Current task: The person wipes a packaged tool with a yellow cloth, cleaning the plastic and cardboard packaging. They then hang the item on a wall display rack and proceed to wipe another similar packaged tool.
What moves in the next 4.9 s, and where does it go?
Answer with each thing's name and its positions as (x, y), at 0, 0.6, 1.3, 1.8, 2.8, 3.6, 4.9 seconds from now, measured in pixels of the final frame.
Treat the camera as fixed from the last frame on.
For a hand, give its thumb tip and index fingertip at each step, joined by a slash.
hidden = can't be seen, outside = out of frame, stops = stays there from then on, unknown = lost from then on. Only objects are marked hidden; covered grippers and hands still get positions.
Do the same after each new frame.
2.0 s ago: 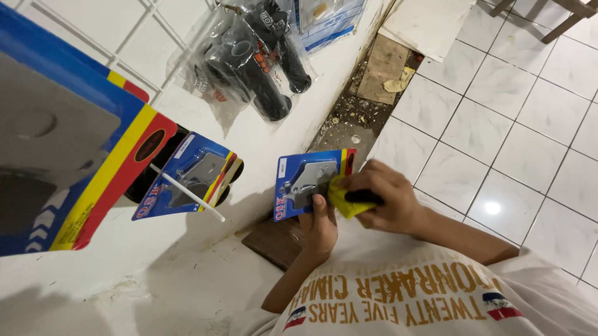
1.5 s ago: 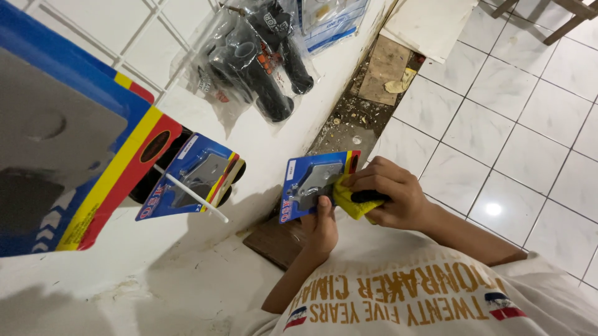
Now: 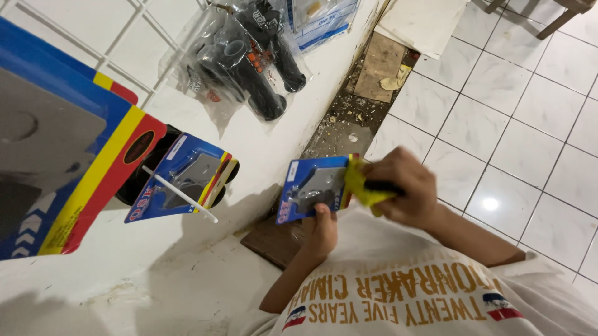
blue brake pad package: (317, 187) (313, 178) (310, 177) (305, 175) (331, 191) (339, 197) (311, 192)
yellow cloth with black trim: (366, 185) (369, 178) (360, 200) (370, 206) (385, 192) (382, 187) (426, 158)
left hand: (319, 208)/(316, 180) (313, 197)/(314, 172) (308, 194)/(317, 174) (302, 195)/(301, 179) (325, 196)/(331, 194) (339, 198)/(339, 192) (290, 188)/(312, 177)
right hand: (366, 192)/(371, 178) (374, 180)/(370, 160) (365, 207)/(354, 185) (367, 205)/(357, 186) (390, 189)/(372, 168) (382, 184)/(365, 164) (432, 129)/(412, 122)

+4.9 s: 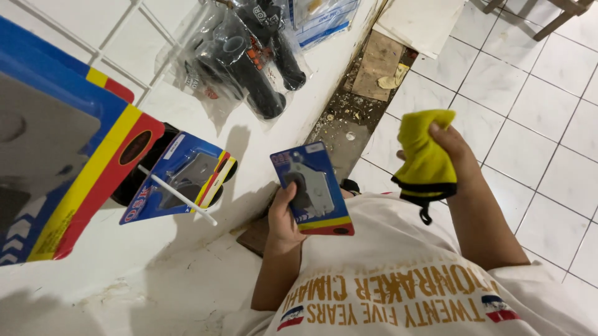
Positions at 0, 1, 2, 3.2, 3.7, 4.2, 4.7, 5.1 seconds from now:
blue brake pad package: (312, 189) (308, 174) (334, 175) (333, 179) (321, 180) (328, 174) (331, 181) (327, 185)
yellow cloth with black trim: (427, 157) (398, 160) (339, 202) (346, 193) (347, 192) (345, 207) (348, 191) (352, 188)
left hand: (291, 184)/(312, 173) (262, 181)/(343, 165) (304, 189)/(353, 176) (312, 198)/(341, 169) (291, 197)/(329, 164) (304, 197)/(347, 167) (306, 198)/(340, 175) (301, 201)/(337, 171)
right hand: (434, 128)/(414, 120) (414, 138)/(389, 130) (341, 219)/(351, 201) (350, 191)/(352, 177) (343, 184)/(353, 178) (343, 209)/(352, 194) (346, 186)/(355, 177) (348, 180)/(359, 171)

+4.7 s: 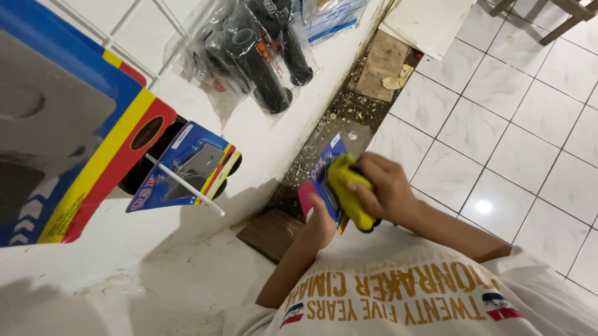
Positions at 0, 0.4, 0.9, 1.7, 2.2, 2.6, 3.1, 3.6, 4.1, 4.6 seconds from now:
yellow cloth with black trim: (350, 191) (354, 189) (347, 210) (348, 201) (352, 188) (347, 197) (343, 202) (341, 190) (338, 193) (339, 201)
left hand: (308, 197)/(342, 175) (302, 200)/(338, 171) (308, 190)/(349, 180) (309, 192)/(346, 183) (309, 196)/(349, 176) (308, 194)/(347, 173) (306, 192)/(342, 173) (319, 192)/(343, 175) (309, 188)/(338, 175) (307, 191)/(344, 176)
right hand: (348, 186)/(357, 178) (350, 180)/(361, 171) (342, 217)/(354, 198) (347, 201)/(351, 183) (352, 185)/(364, 175) (344, 192)/(355, 183) (338, 199)/(350, 190) (335, 185)/(356, 181) (334, 194)/(350, 184) (336, 210)/(351, 196)

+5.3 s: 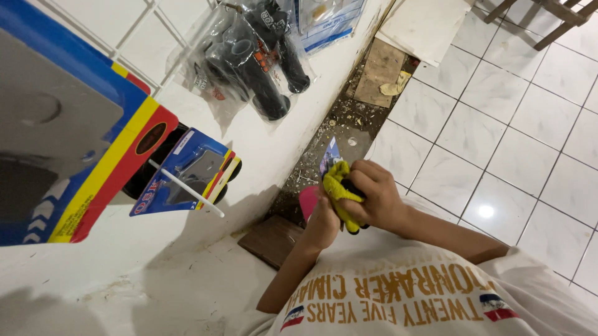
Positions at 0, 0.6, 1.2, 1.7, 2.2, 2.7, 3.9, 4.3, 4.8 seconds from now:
blue brake pad package: (334, 175) (328, 174) (331, 182) (331, 184) (324, 180) (323, 182) (330, 182) (314, 170) (342, 191)
yellow cloth with black trim: (343, 194) (342, 206) (348, 189) (352, 177) (355, 178) (360, 187) (369, 181) (384, 193) (379, 170)
left hand: (317, 196)/(335, 171) (306, 188)/(341, 174) (315, 195)/(345, 173) (313, 196)/(341, 175) (296, 197)/(333, 170) (297, 196)/(334, 175) (305, 187)/(335, 178) (320, 185)/(325, 176) (343, 206)/(342, 195)
right hand: (341, 199)/(355, 186) (342, 210)/(352, 197) (349, 190)/(358, 177) (352, 176)/(364, 167) (356, 180)/(364, 165) (363, 192)/(371, 175) (364, 168)/(368, 161) (372, 183)/(376, 178) (373, 173)/(387, 159)

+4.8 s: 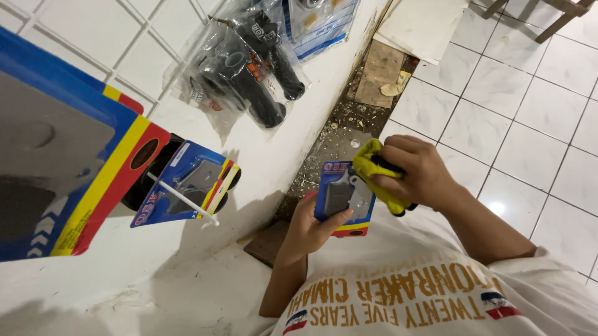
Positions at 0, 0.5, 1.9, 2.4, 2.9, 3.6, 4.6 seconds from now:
blue brake pad package: (346, 198) (341, 204) (340, 205) (339, 205) (339, 202) (350, 213) (346, 203)
yellow cloth with black trim: (380, 175) (384, 188) (386, 190) (386, 191) (399, 188) (363, 197) (368, 196)
left hand: (347, 213)/(345, 202) (342, 217)/(342, 204) (343, 219)/(341, 215) (342, 220)/(339, 216) (342, 216)/(341, 208) (355, 227)/(348, 218) (354, 219)/(344, 212)
right hand: (375, 178)/(388, 164) (377, 196)/(384, 175) (377, 195)/(376, 174) (376, 195)/(378, 175) (389, 189)/(386, 168) (364, 215)/(368, 193) (361, 202)/(360, 182)

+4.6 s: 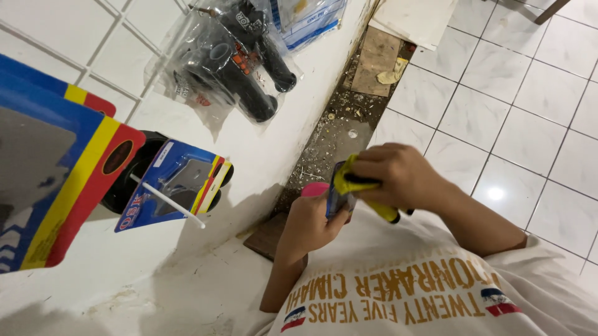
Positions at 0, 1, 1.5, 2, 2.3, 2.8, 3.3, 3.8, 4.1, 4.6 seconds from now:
blue brake pad package: (341, 194) (345, 191) (310, 165) (313, 161) (323, 178) (326, 182) (319, 175) (302, 171) (309, 169) (332, 170)
yellow cloth with black trim: (363, 187) (361, 169) (387, 174) (362, 173) (374, 165) (371, 165) (362, 178) (376, 182) (364, 197) (374, 178)
left hand: (349, 210)/(340, 204) (350, 209)/(339, 205) (292, 176)/(310, 161) (311, 180)/(312, 167) (331, 189)/(332, 176) (334, 191)/(333, 180) (322, 188)/(325, 177) (297, 186)/(297, 168) (312, 188)/(323, 181) (335, 187)/(338, 170)
right hand: (356, 193)/(354, 173) (352, 169)/(355, 152) (381, 169)/(385, 162) (356, 167)/(363, 154) (366, 154)/(377, 149) (367, 152)/(382, 152) (362, 175)/(370, 164) (375, 157)/(365, 154) (355, 179)/(350, 175) (371, 180)/(379, 156)

